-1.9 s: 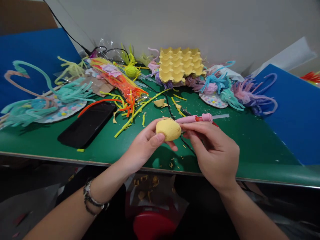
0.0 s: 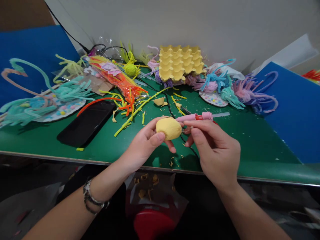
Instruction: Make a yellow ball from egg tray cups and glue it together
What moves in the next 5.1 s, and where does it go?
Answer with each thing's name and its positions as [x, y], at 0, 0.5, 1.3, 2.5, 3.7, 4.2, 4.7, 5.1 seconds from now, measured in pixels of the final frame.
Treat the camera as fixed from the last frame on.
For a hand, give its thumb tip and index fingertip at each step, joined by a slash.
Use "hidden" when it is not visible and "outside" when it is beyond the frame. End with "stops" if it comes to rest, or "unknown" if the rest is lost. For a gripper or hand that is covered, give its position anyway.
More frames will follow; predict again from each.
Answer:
right hand: [191, 130]/[183, 127] [188, 131]/[181, 128] [181, 134]/[185, 135] [183, 133]/[183, 134] [188, 130]/[179, 129] [180, 135]/[179, 132] [191, 127]/[189, 131] [180, 134]/[181, 132]

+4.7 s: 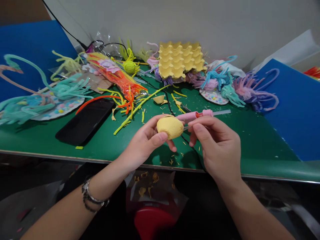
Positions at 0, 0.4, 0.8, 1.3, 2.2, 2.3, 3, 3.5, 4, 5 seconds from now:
yellow egg tray cup ball: [170, 127] [171, 128] [169, 125] [169, 126] [159, 116] [159, 116] [156, 117] [156, 118] [156, 118] [159, 119]
left hand: [170, 133]/[174, 120] [170, 135]/[174, 121] [167, 128]/[177, 122] [169, 127]/[177, 123] [156, 109]/[171, 116] [154, 108]/[166, 114] [151, 107]/[166, 116] [153, 108]/[165, 116] [152, 108]/[165, 116] [160, 115]/[164, 117]
right hand: [192, 125]/[189, 129] [181, 132]/[181, 130] [191, 124]/[191, 130] [180, 132]/[180, 127] [166, 159]/[166, 166] [169, 162]/[166, 168] [166, 201]/[161, 202] [180, 160]/[178, 163] [174, 162]/[173, 169] [160, 171]/[156, 175]

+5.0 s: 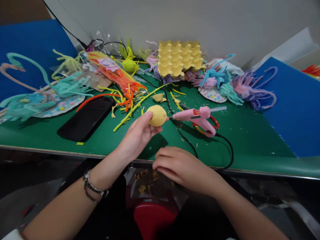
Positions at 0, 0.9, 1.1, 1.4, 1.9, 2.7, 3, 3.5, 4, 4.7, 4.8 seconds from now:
yellow egg tray cup ball: [157, 115] [172, 133] [173, 134] [174, 134] [173, 135] [151, 114] [152, 115] [145, 108] [145, 109] stops
pink hot glue gun: [198, 117] [198, 117] [198, 117] [198, 117] [198, 117] [233, 98] [245, 107] [248, 110] stops
left hand: [157, 110]/[162, 113] [179, 144]/[175, 115] [177, 142]/[176, 122] [174, 141]/[175, 124] [180, 148]/[175, 125] [161, 118]/[148, 106] [162, 119]/[150, 108] [146, 104]/[147, 105] [148, 105]/[148, 105] [151, 107]/[150, 106] [152, 107]/[150, 107]
right hand: [158, 165]/[154, 169] [174, 148]/[173, 121] [174, 149]/[173, 123] [173, 148]/[173, 125] [183, 142]/[184, 130] [226, 114]/[226, 116] [243, 120]/[241, 122] [246, 118]/[244, 124] [176, 124]/[169, 117] [180, 120]/[180, 118] [187, 118]/[188, 118]

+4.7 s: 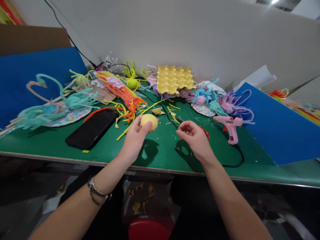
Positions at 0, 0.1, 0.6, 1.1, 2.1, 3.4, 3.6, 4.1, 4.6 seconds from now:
yellow egg tray cup ball: [150, 123] [150, 123] [150, 123] [150, 124] [163, 141] [152, 130] [150, 126] [156, 131] [146, 123]
long yellow pipe cleaner: [147, 110] [147, 110] [147, 110] [147, 110] [147, 110] [254, 43] [165, 120] [173, 127] [194, 125]
left hand: [154, 120]/[151, 119] [154, 120]/[151, 119] [154, 120]/[152, 119] [154, 120]/[152, 120] [163, 150]/[166, 135] [155, 126]/[156, 122] [149, 117]/[153, 123] [158, 129]/[157, 122] [154, 124]/[145, 117]
right hand: [176, 131]/[176, 129] [181, 129]/[182, 129] [180, 135]/[179, 142] [177, 138]/[174, 141] [153, 116]/[147, 117] [223, 68]/[207, 64] [168, 113]/[168, 118] [161, 126]/[170, 130] [167, 132]/[166, 130]

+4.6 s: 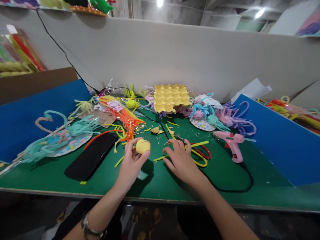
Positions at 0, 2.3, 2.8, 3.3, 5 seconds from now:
yellow egg tray cup ball: [143, 147] [159, 145] [159, 145] [159, 145] hidden
long yellow pipe cleaner: [193, 145] [181, 157] [181, 157] [181, 158] [178, 191]
paper plate with mint and pink pipe cleaner swans: [65, 138] [65, 138] [56, 131] [46, 123] [146, 171]
left hand: [150, 150]/[142, 141] [61, 135]/[55, 141] unknown
right hand: [165, 155]/[165, 152] [168, 162]/[164, 161] [167, 161]/[164, 162] [167, 161]/[164, 163] [165, 191]/[163, 190]

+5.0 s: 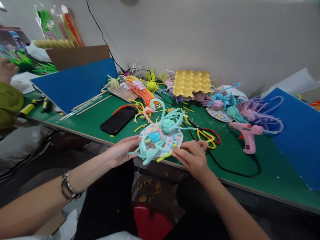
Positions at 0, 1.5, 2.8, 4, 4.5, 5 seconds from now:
long yellow pipe cleaner: [186, 148] [206, 146] [195, 142] [188, 138] stops
paper plate with mint and pink pipe cleaner swans: [160, 135] [159, 132] [159, 130] [165, 105] [169, 103] [165, 103]
right hand: [174, 151]/[172, 152] [174, 147]/[164, 146] [163, 151]/[158, 151] [187, 135]/[187, 138] [245, 137]/[257, 138] unknown

